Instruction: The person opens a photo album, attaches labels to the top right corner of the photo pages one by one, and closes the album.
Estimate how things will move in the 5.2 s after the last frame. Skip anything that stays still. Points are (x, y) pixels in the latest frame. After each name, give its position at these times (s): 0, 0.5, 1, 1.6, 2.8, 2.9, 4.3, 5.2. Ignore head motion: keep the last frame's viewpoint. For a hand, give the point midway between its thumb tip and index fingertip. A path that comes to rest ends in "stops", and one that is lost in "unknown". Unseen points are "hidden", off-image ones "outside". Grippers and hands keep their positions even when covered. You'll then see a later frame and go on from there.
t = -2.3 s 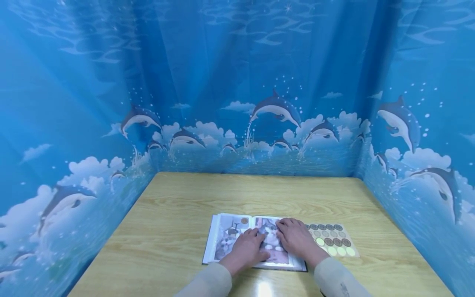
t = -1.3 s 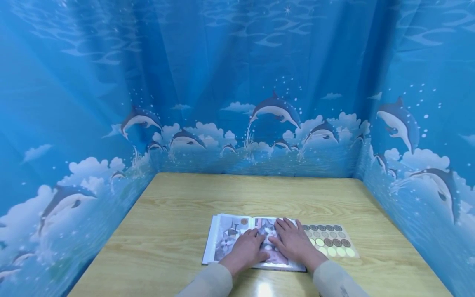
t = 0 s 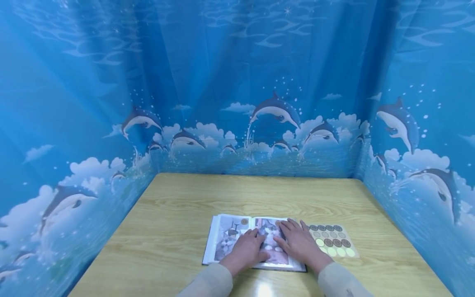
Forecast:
right hand: (275, 230) (273, 228) (271, 230) (274, 231) (274, 230) (275, 230) (284, 232) (289, 233)

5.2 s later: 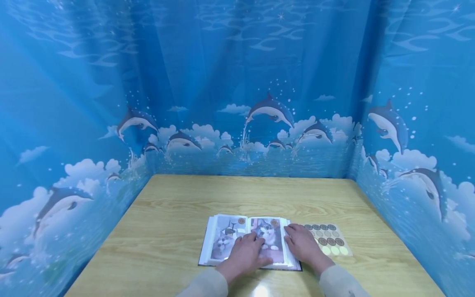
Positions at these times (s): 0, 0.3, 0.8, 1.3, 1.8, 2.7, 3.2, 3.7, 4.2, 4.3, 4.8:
left hand: (268, 250) (268, 254) (268, 254) (267, 254) (271, 255) (265, 251) (257, 252) (250, 250) (236, 237) (229, 235) (216, 241)

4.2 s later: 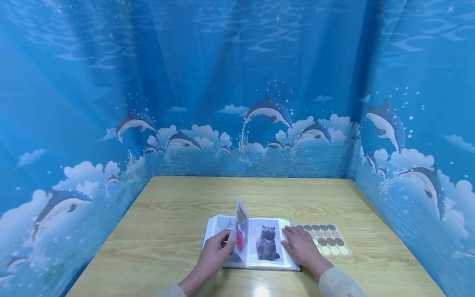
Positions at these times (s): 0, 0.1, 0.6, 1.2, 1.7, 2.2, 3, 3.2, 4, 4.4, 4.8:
left hand: (235, 238) (229, 236) (215, 242) (210, 246) (209, 250) (208, 252) (204, 247) (208, 241) (242, 227) (260, 227) (273, 226)

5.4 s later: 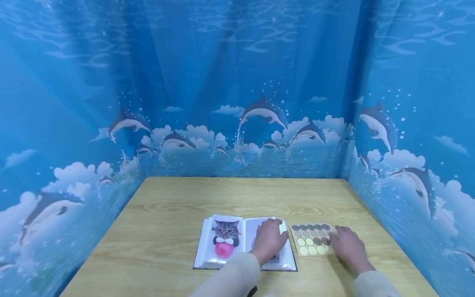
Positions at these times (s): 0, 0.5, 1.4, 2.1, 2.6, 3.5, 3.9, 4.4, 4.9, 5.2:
sheet of round stickers: (315, 239) (315, 239) (315, 238) (312, 230) (304, 222) (298, 216) (297, 216) (297, 213) (294, 214) (292, 211)
round brown sticker: (317, 241) (317, 241) (316, 241) (312, 232) (302, 224) (297, 218) stops
left hand: (284, 228) (289, 233) (292, 241) (291, 230) (282, 220) (276, 215) (275, 213) (283, 218) stops
right hand: (334, 229) (338, 232) (335, 238) (331, 229) (323, 223) (320, 220) (321, 221) (320, 220) (316, 219) (299, 218)

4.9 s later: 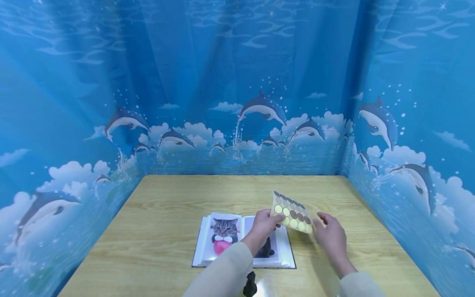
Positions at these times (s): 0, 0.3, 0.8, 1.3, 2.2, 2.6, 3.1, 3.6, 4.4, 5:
sheet of round stickers: (292, 213) (289, 210) (282, 211) (282, 212) (283, 214) (287, 215) (293, 219) (300, 228) (306, 234) (306, 234)
round brown sticker: (294, 214) (294, 215) (290, 215) (290, 216) (292, 216) (298, 216) (305, 216) (315, 215) (307, 218) (296, 219)
left hand: (284, 217) (285, 217) (285, 216) (286, 218) (286, 219) (285, 221) (281, 223) (281, 229) (282, 228) (265, 228)
right hand: (315, 217) (298, 216) (290, 216) (291, 217) (294, 218) (298, 218) (307, 218) (315, 217) (309, 219) (300, 219)

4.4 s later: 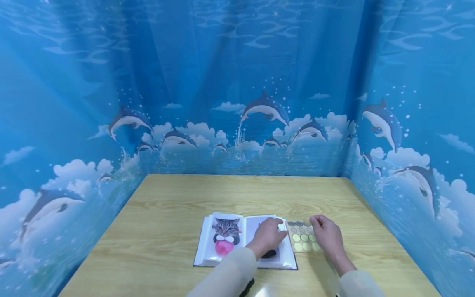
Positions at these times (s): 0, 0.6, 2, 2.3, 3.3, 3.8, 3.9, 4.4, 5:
round brown sticker: (310, 219) (298, 220) (274, 218) (265, 216) (244, 215) (242, 216) stops
left hand: (284, 228) (267, 228) (228, 243) unknown
right hand: (311, 220) (302, 220) (277, 216) (267, 214) (247, 212) (245, 212) stops

